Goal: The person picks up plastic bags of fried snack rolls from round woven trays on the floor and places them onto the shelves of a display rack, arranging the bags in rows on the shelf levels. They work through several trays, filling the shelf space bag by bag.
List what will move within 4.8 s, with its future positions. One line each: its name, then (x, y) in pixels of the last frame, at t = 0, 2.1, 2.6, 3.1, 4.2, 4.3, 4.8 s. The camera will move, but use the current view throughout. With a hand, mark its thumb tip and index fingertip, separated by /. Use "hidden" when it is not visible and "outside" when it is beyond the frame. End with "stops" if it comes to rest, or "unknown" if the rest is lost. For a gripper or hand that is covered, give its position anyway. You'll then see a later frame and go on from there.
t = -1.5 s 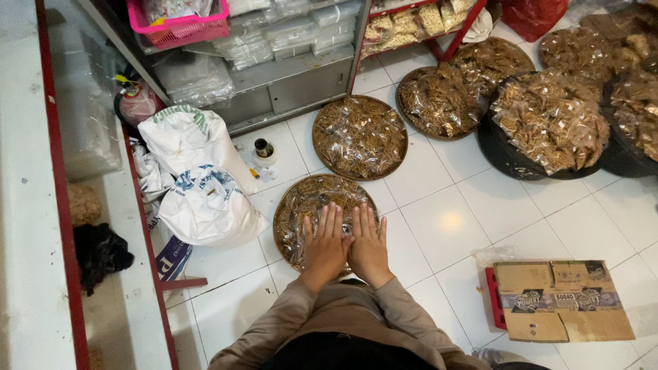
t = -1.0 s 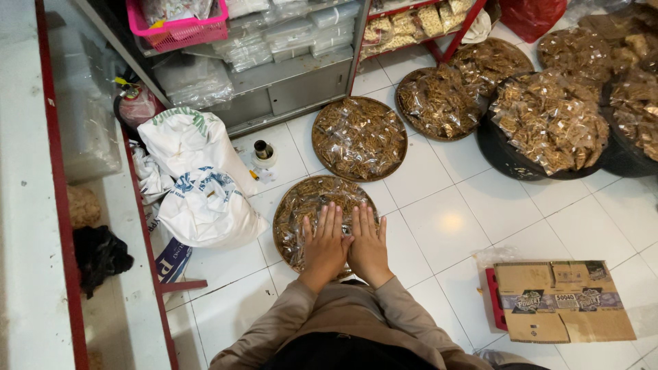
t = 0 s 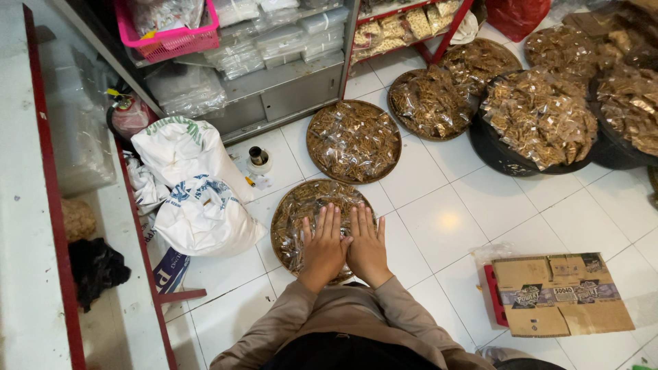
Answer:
round woven tray of snack bags: (321, 229) (321, 229) (321, 229) (321, 229) (325, 233) (326, 233) (335, 241)

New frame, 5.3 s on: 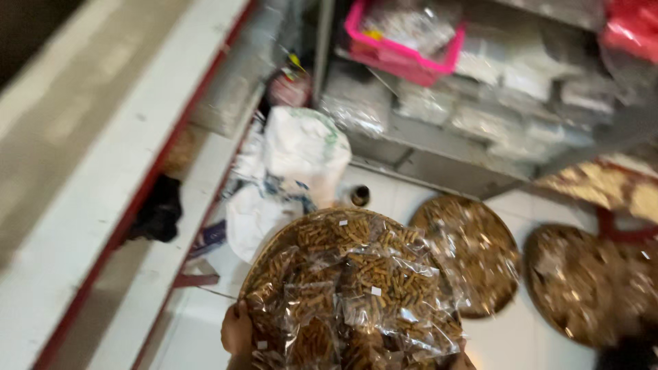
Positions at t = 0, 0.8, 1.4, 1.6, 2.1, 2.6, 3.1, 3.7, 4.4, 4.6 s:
round woven tray of snack bags: (350, 308) (307, 221) (294, 208) (294, 211) (297, 206) stops
clear bag of fried snack rolls: hidden hidden hidden hidden hidden (254, 217) (210, 233) (210, 228) (223, 259) (174, 243)
clear bag of fried snack rolls: hidden hidden hidden hidden hidden (298, 176) (309, 165) (248, 215) (247, 265) (253, 201)
left hand: (244, 298)/(241, 302) (222, 263)/(226, 271) (226, 263)/(230, 271) (227, 262)/(238, 264) (246, 220)/(236, 234) (270, 212)/(264, 212) (195, 231)/(202, 216) (198, 231)/(195, 214) (190, 256)/(218, 234) (149, 252)/(159, 233)
right hand: (463, 325)/(447, 345) (379, 173)/(378, 188) (346, 145)/(347, 156) (348, 146)/(348, 157) (284, 182)/(297, 161) (287, 189)/(297, 169) (310, 166)/(300, 157) (238, 180)/(230, 178) (256, 251)/(234, 258) (261, 198)/(236, 205)

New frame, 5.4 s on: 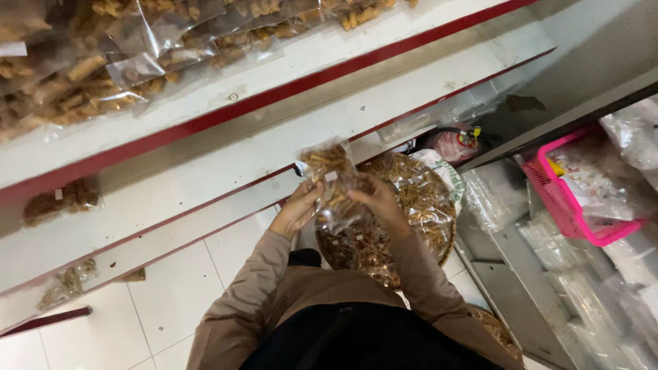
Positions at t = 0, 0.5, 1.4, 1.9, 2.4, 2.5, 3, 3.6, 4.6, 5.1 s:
clear bag of fried snack rolls: (329, 177) (298, 125) hidden hidden hidden hidden hidden (269, 85) stops
clear bag of fried snack rolls: (337, 200) (304, 130) hidden hidden hidden hidden hidden hidden hidden hidden
clear bag of fried snack rolls: hidden hidden hidden hidden hidden hidden hidden (367, 261) (364, 253) (336, 212)
clear bag of fried snack rolls: hidden hidden hidden hidden hidden hidden hidden (399, 244) (390, 255) (398, 191)
left hand: (324, 183)/(327, 171) (286, 107)/(281, 98) (258, 87)/(248, 79) (335, 201)/(332, 183) (345, 247)/(359, 247) (343, 245)/(362, 249) (376, 241)/(368, 250) (381, 258)/(378, 252) (377, 254)/(376, 253) (331, 208)/(340, 208)
right hand: (350, 191)/(353, 177) (300, 127)/(307, 99) (274, 81)/(274, 61) (421, 211)/(436, 209) (384, 263)/(416, 262) (382, 263)/(421, 259) (395, 273)/(402, 258) (388, 254)/(400, 231) (378, 261)/(394, 249) (401, 197)/(394, 185)

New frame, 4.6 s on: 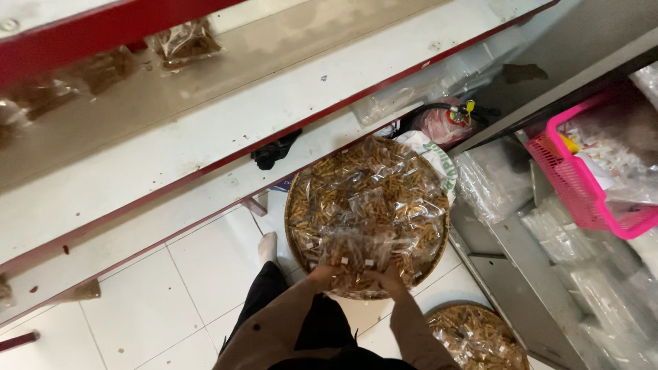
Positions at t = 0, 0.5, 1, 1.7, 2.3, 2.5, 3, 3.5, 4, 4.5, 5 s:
clear bag of fried snack rolls: (341, 257) (303, 210) hidden hidden hidden hidden hidden hidden hidden hidden hidden
clear bag of fried snack rolls: (374, 257) (377, 181) (316, 85) hidden hidden hidden hidden hidden hidden hidden hidden
left hand: (356, 258)/(357, 256) (294, 207)/(307, 206) (203, 34)/(202, 27) (178, 83)/(165, 74) (195, 100)/(180, 90) (196, 76)/(178, 65) (201, 47)/(175, 33) (267, 9)/outside (302, 15)/outside (324, 148)/(306, 121) (348, 260)/(324, 256)
right hand: (359, 265)/(379, 249) (381, 189)/(373, 175) (298, 55)/(311, 51) (227, 28)/(240, 9) (261, 52)/(270, 36) (244, 66)/(255, 52) (274, 13)/outside outside (313, 18)/(313, 4) (392, 108)/(405, 92) (388, 248)/(395, 243)

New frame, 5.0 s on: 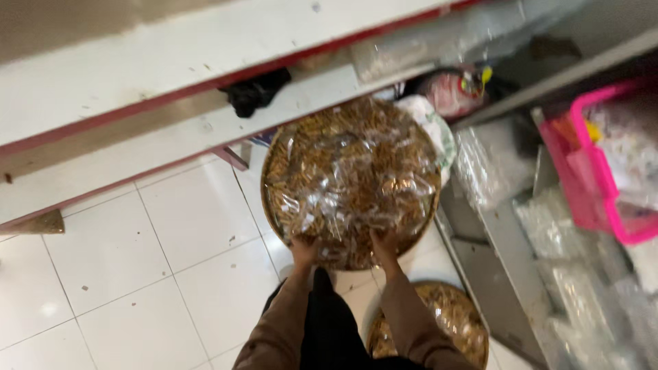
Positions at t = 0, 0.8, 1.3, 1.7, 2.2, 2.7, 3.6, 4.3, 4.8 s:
clear bag of fried snack rolls: hidden (353, 188) (336, 219) (391, 155) outside hidden hidden hidden hidden
clear bag of fried snack rolls: hidden (306, 219) (319, 224) (356, 166) (356, 145) (357, 149) (336, 7) (343, 19) (341, 9)
left hand: (325, 228)/(301, 221) (321, 216)/(318, 216) (302, 209)/(325, 210) (356, 174)/(354, 156) (368, 160)/(352, 140) (372, 164)/(361, 149) outside outside/(318, 7) (307, 11)/(310, 3)
right hand: (369, 221)/(378, 217) (348, 195)/(362, 186) (352, 217)/(355, 216) (405, 134)/(400, 131) outside outside outside outside (355, 29)/(338, 1)

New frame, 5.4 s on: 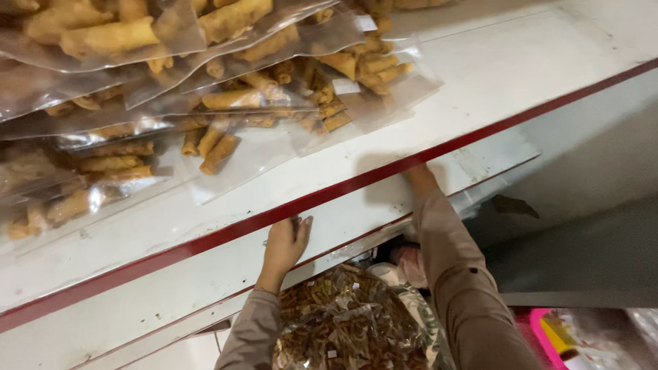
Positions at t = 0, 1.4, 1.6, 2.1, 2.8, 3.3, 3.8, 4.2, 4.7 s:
clear bag of fried snack rolls: hidden (341, 333) (345, 334) (366, 318) (351, 306) (352, 289) (326, 215) (330, 234) (331, 227)
clear bag of fried snack rolls: hidden (385, 343) (382, 342) (380, 341) (377, 304) (377, 317) hidden hidden hidden
left hand: (308, 219)/(299, 219) (362, 348)/(329, 329) (367, 344)/(353, 335) (372, 331)/(364, 312) (363, 327)/(350, 311) (357, 292)/(352, 282) (307, 208)/(300, 205) (301, 223)/(300, 217) (297, 225)/(296, 222)
right hand: (394, 137)/(392, 128) (379, 354)/(391, 351) (380, 345)/(390, 342) (390, 343)/(390, 310) (389, 320)/(387, 292) (393, 310)/(378, 301) (436, 133)/(442, 122) (412, 121)/(421, 108) (344, 195)/(350, 182)

